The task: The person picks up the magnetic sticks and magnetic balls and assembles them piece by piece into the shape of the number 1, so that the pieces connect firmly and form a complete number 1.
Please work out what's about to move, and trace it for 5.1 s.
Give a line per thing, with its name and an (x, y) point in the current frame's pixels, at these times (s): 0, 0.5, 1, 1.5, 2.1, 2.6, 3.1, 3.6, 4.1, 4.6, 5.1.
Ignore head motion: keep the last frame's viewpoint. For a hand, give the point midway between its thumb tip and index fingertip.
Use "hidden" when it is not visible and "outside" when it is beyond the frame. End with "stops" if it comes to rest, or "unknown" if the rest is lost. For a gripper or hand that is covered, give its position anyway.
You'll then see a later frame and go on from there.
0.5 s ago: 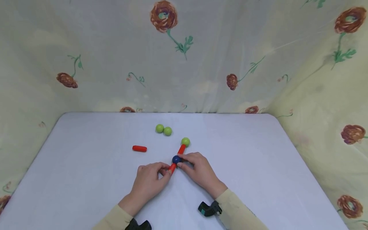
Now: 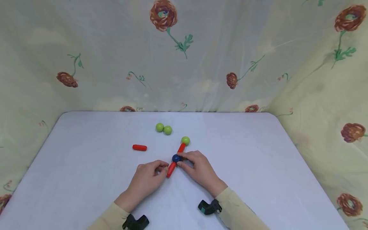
green magnetic ball: (159, 127) (159, 127) (159, 127) (159, 127) (158, 128) (152, 128) (147, 130) (147, 138) (144, 150) (148, 163) (151, 168)
left hand: (173, 163) (158, 149) (158, 130) (165, 126) (164, 127) (159, 127) (156, 127) (156, 136) (153, 149) (156, 160) (159, 166)

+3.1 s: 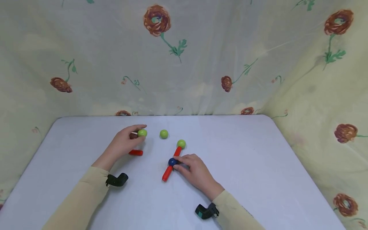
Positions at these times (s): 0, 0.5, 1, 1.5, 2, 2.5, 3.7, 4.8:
green magnetic ball: (142, 134) (143, 142) (139, 155) (144, 168) (147, 173) (150, 177) (155, 184) (160, 185)
left hand: (152, 131) (152, 140) (148, 153) (152, 164) (155, 170) (157, 174) (163, 182) (168, 183)

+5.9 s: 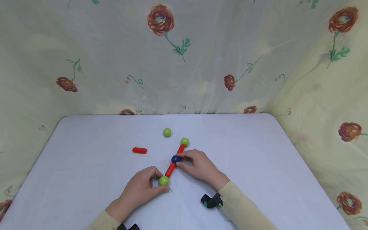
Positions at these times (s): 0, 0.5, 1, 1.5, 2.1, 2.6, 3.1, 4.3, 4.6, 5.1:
blue magnetic ball: (175, 159) (176, 158) (179, 153) (180, 151) stops
green magnetic ball: (164, 181) (164, 180) (166, 174) (168, 169) stops
red magnetic stick: (140, 150) (140, 150) (140, 150) (140, 150) (139, 151) (137, 152) (137, 153) (148, 168) (151, 171) (154, 174)
red magnetic stick: (170, 170) (171, 169) (173, 164) (175, 159) stops
red magnetic stick: (181, 149) (181, 148) (184, 145) (186, 142) stops
green magnetic ball: (185, 142) (186, 141) (189, 138) (191, 135) stops
left hand: (172, 179) (171, 178) (154, 162) (145, 148) (145, 150) (144, 150) (144, 152) (155, 166) (157, 169) (161, 172)
right hand: (181, 158) (181, 156) (184, 152) (185, 149) stops

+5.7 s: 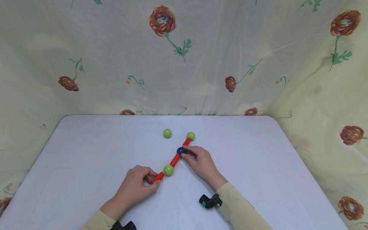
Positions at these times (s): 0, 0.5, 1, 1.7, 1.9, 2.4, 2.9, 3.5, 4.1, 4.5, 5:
left hand: (164, 176) (166, 175) (166, 175) (166, 175) (166, 175) (166, 175) (161, 159) (163, 135) (172, 132) (176, 132) (173, 134)
right hand: (186, 149) (186, 149) (185, 153) (173, 167) stops

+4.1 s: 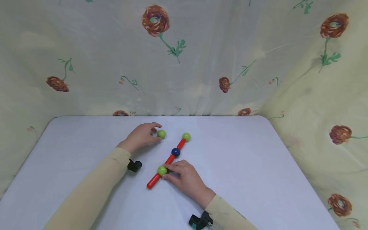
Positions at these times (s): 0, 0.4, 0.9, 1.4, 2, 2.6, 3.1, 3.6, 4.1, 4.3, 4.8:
green magnetic ball: (162, 134) (162, 134) (160, 134) (153, 137) (139, 151) (133, 164) (133, 169) (135, 175) (137, 183) (138, 185) (140, 188)
left hand: (167, 133) (170, 133) (168, 134) (161, 137) (150, 149) (143, 161) (143, 165) (144, 172) (146, 179) (147, 180) (148, 183)

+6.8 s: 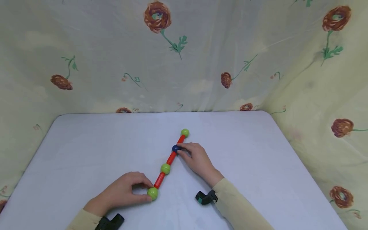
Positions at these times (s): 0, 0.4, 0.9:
blue magnetic ball: (175, 149) (165, 149) (159, 148)
green magnetic ball: (152, 193) (156, 199) (160, 199)
red magnetic stick: (171, 158) (163, 159) (159, 159)
red magnetic stick: (181, 139) (167, 138) (159, 138)
green magnetic ball: (185, 133) (169, 131) (159, 129)
left hand: (159, 188) (161, 196) (164, 196)
right hand: (181, 147) (171, 147) (166, 146)

